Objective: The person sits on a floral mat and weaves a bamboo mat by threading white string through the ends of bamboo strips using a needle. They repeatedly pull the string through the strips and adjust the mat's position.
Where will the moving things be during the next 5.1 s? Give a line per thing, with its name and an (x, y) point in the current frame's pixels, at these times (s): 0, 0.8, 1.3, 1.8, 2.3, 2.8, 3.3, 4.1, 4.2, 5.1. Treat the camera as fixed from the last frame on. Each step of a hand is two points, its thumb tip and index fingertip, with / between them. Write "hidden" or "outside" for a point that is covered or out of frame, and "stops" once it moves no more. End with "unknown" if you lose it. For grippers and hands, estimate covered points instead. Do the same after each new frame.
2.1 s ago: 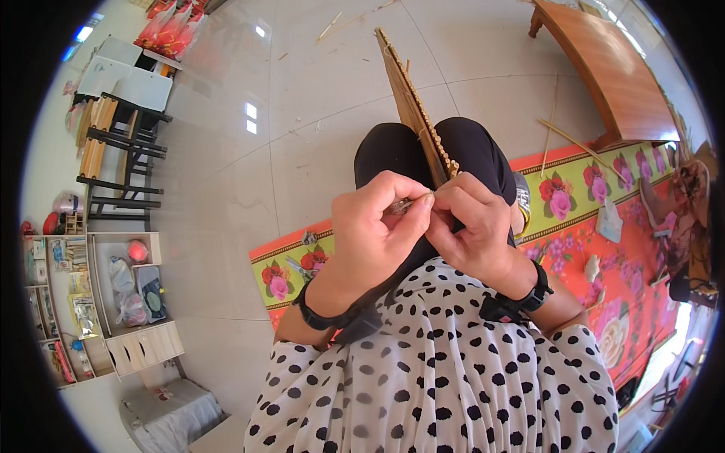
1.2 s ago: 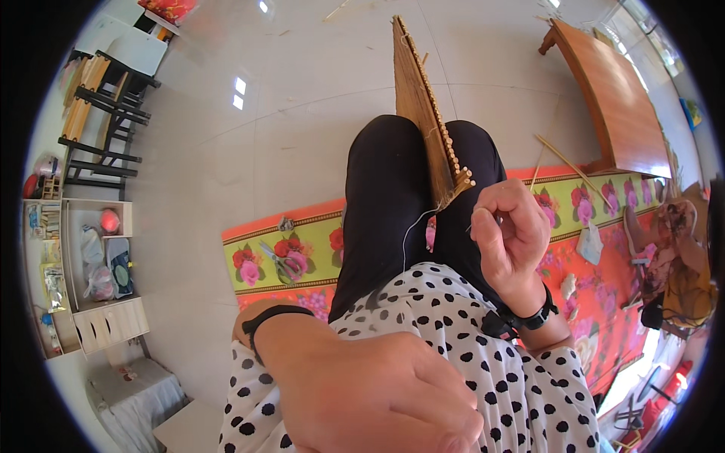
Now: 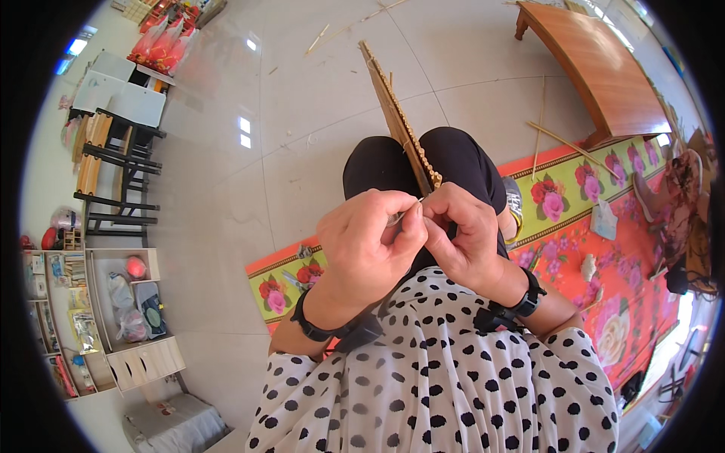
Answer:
white string: (401, 216) (406, 217) (406, 217) (408, 216) (407, 218) (405, 218) (404, 220) (407, 253) stops
metal sewing needle: (423, 200) (427, 201) (426, 202) (426, 202) (426, 203) (426, 204) (426, 205) (421, 237) (424, 238) (427, 230)
left hand: (411, 203)/(406, 206) (419, 209)/(409, 213) (418, 209)/(409, 212) (419, 211)/(409, 213) (418, 212)/(410, 214) (419, 213)/(411, 210) (417, 212)/(413, 212) (419, 210)/(418, 213) (418, 211)/(417, 215) (422, 217)/(416, 218)
right hand: (417, 220)/(425, 219) (416, 225)/(425, 222) (416, 224)/(425, 223) (414, 225)/(425, 222) (414, 226)/(425, 223) (416, 228)/(423, 223) (417, 228)/(423, 225) (423, 210)/(429, 207) (425, 210)/(430, 209) (432, 199)/(426, 201)

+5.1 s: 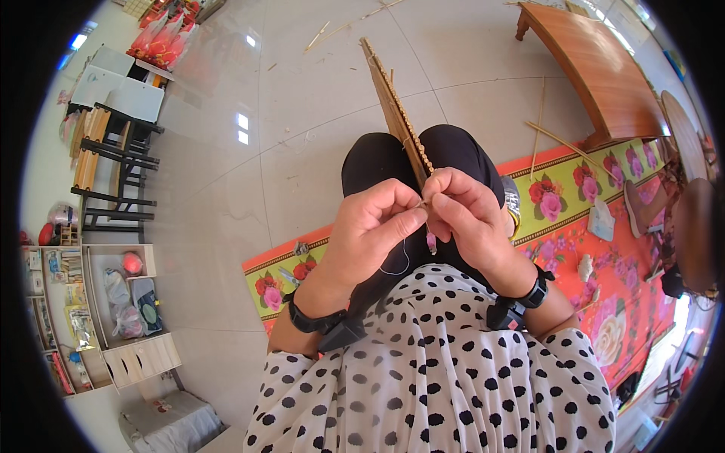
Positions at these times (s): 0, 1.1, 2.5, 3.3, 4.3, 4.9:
white string: (406, 251) (406, 243) (394, 216) (401, 242) (388, 250) (383, 235)
metal sewing needle: (427, 226) (430, 217) (406, 240) (416, 224) (390, 231) (401, 241)
left hand: (422, 213)/(416, 214) (418, 200)/(414, 204) (345, 162)/(353, 163) (390, 227)/(391, 224) (377, 222)/(391, 229) (329, 188)/(342, 183)
right hand: (432, 195)/(426, 197) (433, 186)/(427, 191) (403, 251)/(400, 252) (419, 232)/(421, 240) (396, 242)/(398, 250) (407, 255)/(408, 261)

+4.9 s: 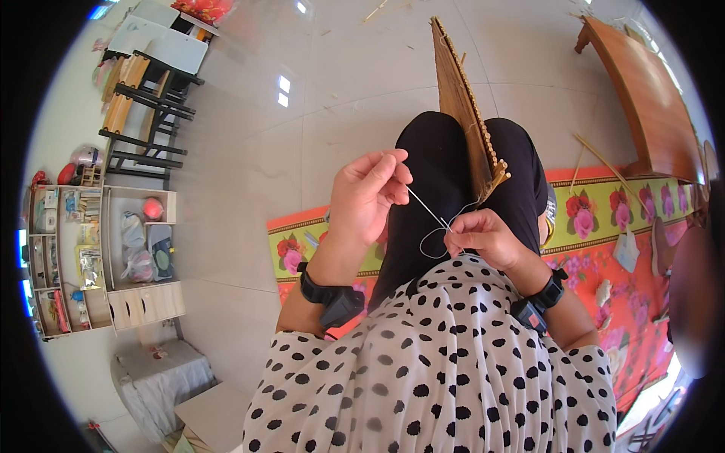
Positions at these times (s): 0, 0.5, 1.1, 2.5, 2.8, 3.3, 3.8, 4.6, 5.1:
white string: (432, 215) (441, 209) (451, 202) (457, 234) (455, 241) (453, 237) (444, 228) (462, 224) (478, 173)
metal sewing needle: (446, 225) hidden hidden hidden hidden hidden hidden (481, 174) (480, 173)
left hand: (387, 157)/(400, 154) (350, 151)/(366, 159) (385, 166)/(392, 164) (465, 201)/(462, 207) (464, 210)/(459, 208) (449, 191)/(447, 191) (458, 433)/(467, 427) (467, 176)/(462, 171) (476, 178)/(468, 177)
right hand: (450, 241)/(450, 247) (466, 250)/(462, 242) (498, 235)/(499, 229) (470, 196)/(481, 198) (472, 198)/(484, 209) (456, 215)/(461, 214) (472, 206)/(477, 211) (467, 194)/(473, 199) (466, 190)/(479, 196)

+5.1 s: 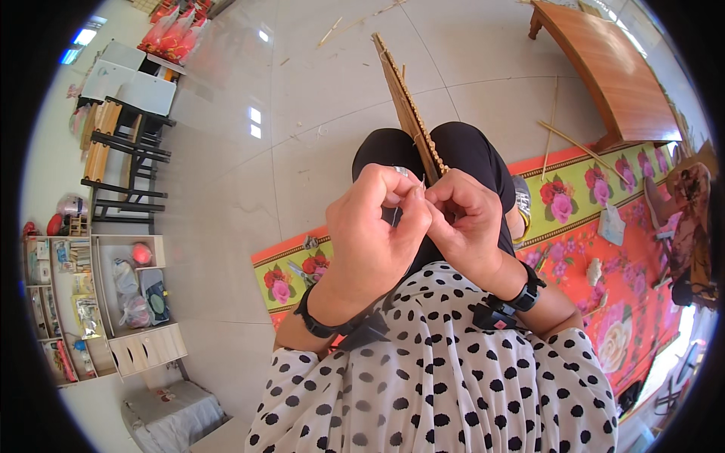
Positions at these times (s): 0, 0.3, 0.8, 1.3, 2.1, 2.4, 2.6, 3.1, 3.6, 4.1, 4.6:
white string: (417, 186) (422, 186) (422, 183) (421, 183) (409, 256) (409, 255) (408, 257) (406, 258) (407, 258) (420, 187) (409, 257)

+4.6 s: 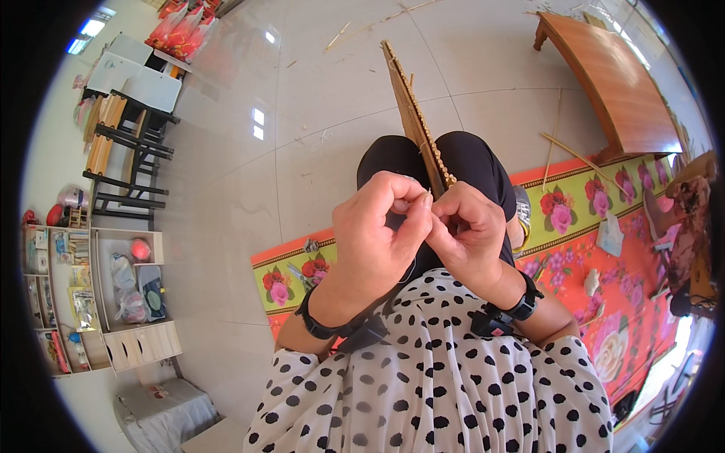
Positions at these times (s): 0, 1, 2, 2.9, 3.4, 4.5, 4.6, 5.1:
left hand: (420, 198)/(415, 198) (411, 197)/(407, 197) (427, 209)/(421, 213) (410, 196)/(408, 195) (412, 200)/(408, 196) (421, 201)/(418, 201) stops
right hand: (417, 213)/(432, 221) (417, 216)/(431, 225) (432, 202)/(440, 203) (413, 229)/(420, 227) (422, 218)/(433, 222) stops

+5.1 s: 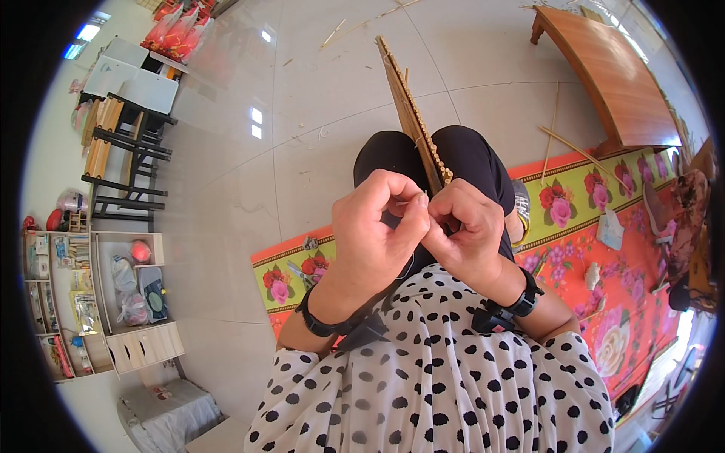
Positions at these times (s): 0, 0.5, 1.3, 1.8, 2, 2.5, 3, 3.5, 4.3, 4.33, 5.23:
white string: (411, 263) (413, 258) (412, 249) (402, 267) (401, 267) (403, 266) (420, 216) (389, 260) (407, 235) (407, 235) (404, 242)
metal sewing needle: (427, 194) (429, 194) (420, 221) (433, 238) (432, 238) (428, 232) (426, 238) (430, 257) (385, 195) (386, 193) (388, 180)
left hand: (417, 198)/(413, 197) (420, 195)/(413, 197) (420, 199)/(417, 210) (425, 214)/(420, 217) (423, 216)/(418, 217) (416, 215)/(415, 213) (419, 221)/(418, 222) (424, 221)/(429, 226) (389, 195)/(399, 197) (387, 190)/(399, 196) (393, 173)/(401, 185)
right hand: (419, 213)/(430, 218) (417, 213)/(428, 218) (426, 206)/(425, 197) (427, 200)/(433, 200) (427, 199)/(431, 200) (429, 204)/(425, 190) (450, 179)/(443, 179) (429, 216)/(422, 206) (438, 188)/(434, 194) (437, 188)/(434, 194) (416, 215)/(413, 203)

